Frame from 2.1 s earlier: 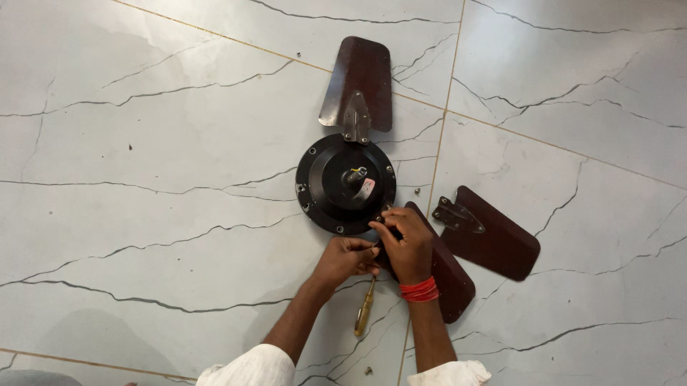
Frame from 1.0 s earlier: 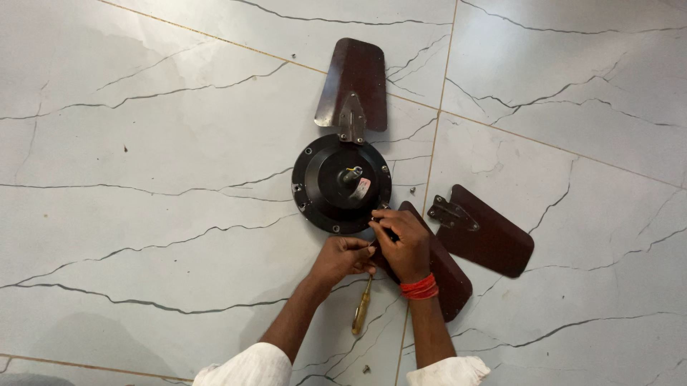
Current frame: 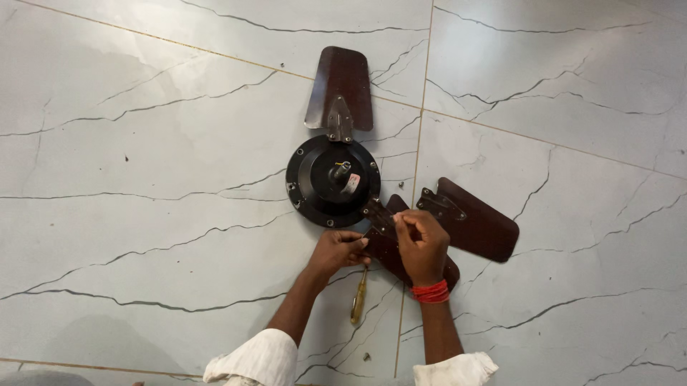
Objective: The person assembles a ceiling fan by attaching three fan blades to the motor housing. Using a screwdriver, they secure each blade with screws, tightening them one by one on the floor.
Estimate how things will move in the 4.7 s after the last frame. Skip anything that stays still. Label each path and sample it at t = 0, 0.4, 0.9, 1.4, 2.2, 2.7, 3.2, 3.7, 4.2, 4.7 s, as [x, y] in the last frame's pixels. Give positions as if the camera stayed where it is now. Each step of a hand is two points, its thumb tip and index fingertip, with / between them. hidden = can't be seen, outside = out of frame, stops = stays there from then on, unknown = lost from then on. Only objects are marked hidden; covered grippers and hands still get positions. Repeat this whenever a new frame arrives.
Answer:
brown fan blade with metal bracket: [413, 248] [415, 253] [428, 250] stops
right hand: [396, 216]/[400, 217] [388, 229]/[391, 224] [379, 201]/[384, 201] [384, 197]/[389, 197] [380, 202]/[377, 200] [382, 201]/[381, 199] stops

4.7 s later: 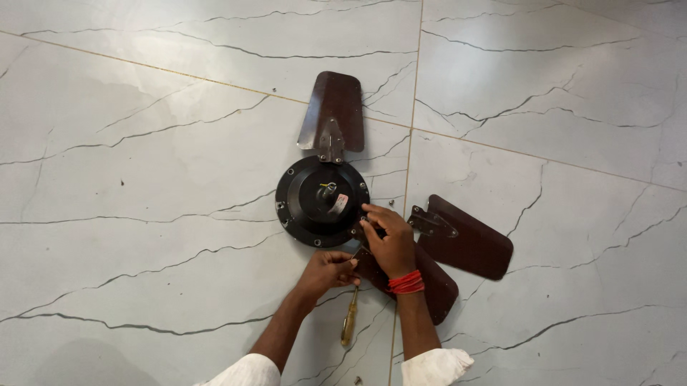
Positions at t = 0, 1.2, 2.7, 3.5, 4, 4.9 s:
yellow-handled screwdriver: [350, 318] [350, 318] [355, 324] [357, 320] [395, 286] [401, 225]
brown fan blade with metal bracket: [413, 272] [410, 272] [400, 278] stops
small metal screw: [363, 217] hidden [363, 228] [363, 228] [363, 228] [368, 231]
left hand: [356, 260]/[362, 263] [356, 260]/[361, 265] [314, 268]/[283, 218] [317, 273]/[282, 223] [315, 271]/[282, 225] [338, 276]/[286, 212]
right hand: [364, 221]/[368, 215] [354, 230]/[362, 226] [361, 292]/[361, 283] [342, 337]/[354, 328] [394, 291]/[398, 285] [400, 228]/[417, 208]

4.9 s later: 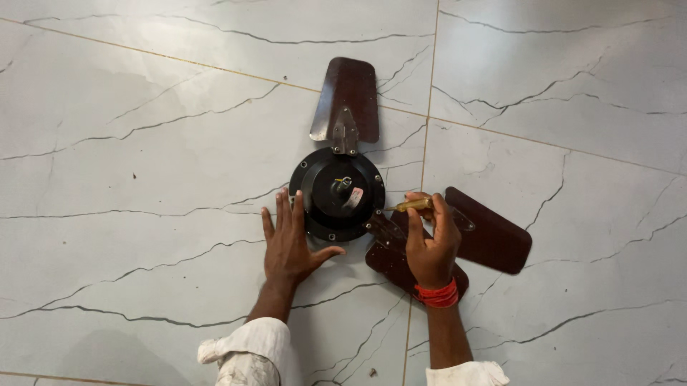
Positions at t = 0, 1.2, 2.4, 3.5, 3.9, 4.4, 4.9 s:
yellow-handled screwdriver: [411, 205] [405, 214] stops
right hand: [411, 208]/[428, 189] [403, 215]/[414, 197] [404, 215]/[409, 207] [411, 218]/[412, 208] [408, 216]/[411, 208] [406, 216]/[418, 204] [405, 216]/[417, 204]

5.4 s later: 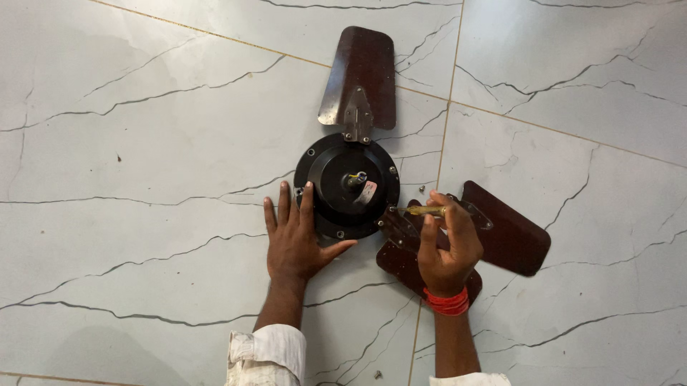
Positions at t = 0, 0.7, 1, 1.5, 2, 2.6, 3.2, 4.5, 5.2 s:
yellow-handled screwdriver: [422, 210] [420, 212] [422, 210] [418, 213] [418, 213] [415, 215] [422, 250] [406, 230] [402, 230]
left hand: [358, 247]/[307, 184] [358, 246]/[307, 184] [358, 246]/[307, 183] [358, 246]/[306, 183] [358, 248]/[307, 184] [357, 243]/[306, 181] [359, 243]/[311, 182] [363, 243]/[342, 192] [364, 243]/[343, 192]
right hand: [428, 214]/[439, 198] [422, 212]/[433, 205] [427, 214]/[443, 198] [419, 215]/[425, 204] [420, 215]/[436, 200] [413, 216]/[430, 204] [418, 250]/[435, 243] [405, 233]/[422, 220] [404, 232]/[414, 225]

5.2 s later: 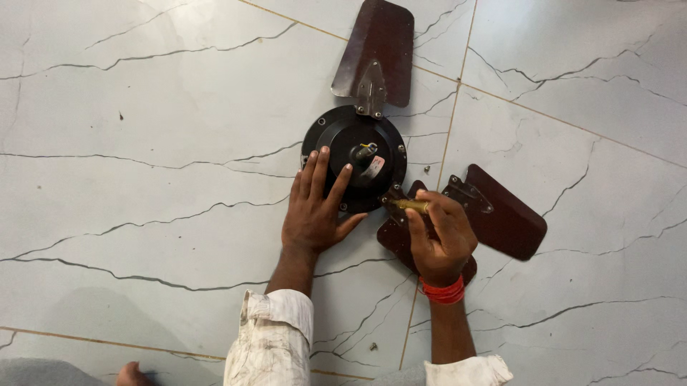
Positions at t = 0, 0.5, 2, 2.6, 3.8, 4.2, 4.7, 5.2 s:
yellow-handled screwdriver: [409, 204] [410, 203] [408, 197] [405, 204] [405, 207] [405, 203] [421, 199] [434, 195]
right hand: [411, 206]/[421, 200] [412, 202]/[423, 197] [414, 200]/[418, 187] [400, 203]/[415, 199] [396, 207]/[411, 192] [396, 203]/[408, 195] [417, 197]/[437, 187] [435, 197]/[460, 176]

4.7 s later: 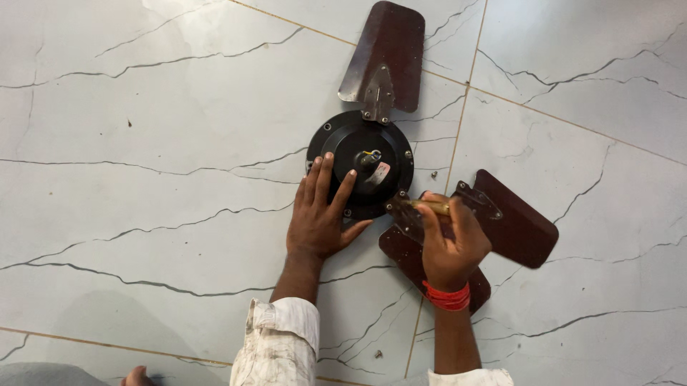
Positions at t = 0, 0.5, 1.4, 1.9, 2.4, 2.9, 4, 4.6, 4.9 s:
yellow-handled screwdriver: [427, 206] [441, 201] [432, 199] [432, 199] [433, 201] [433, 204] [432, 205] [429, 200] [428, 199]
right hand: [424, 204]/[444, 194] [443, 203]/[469, 183] [432, 201]/[438, 187] [439, 206]/[449, 184] [441, 206]/[450, 192] [448, 208]/[453, 193] [441, 205]/[451, 207] [439, 203]/[444, 197] [439, 201]/[449, 193]

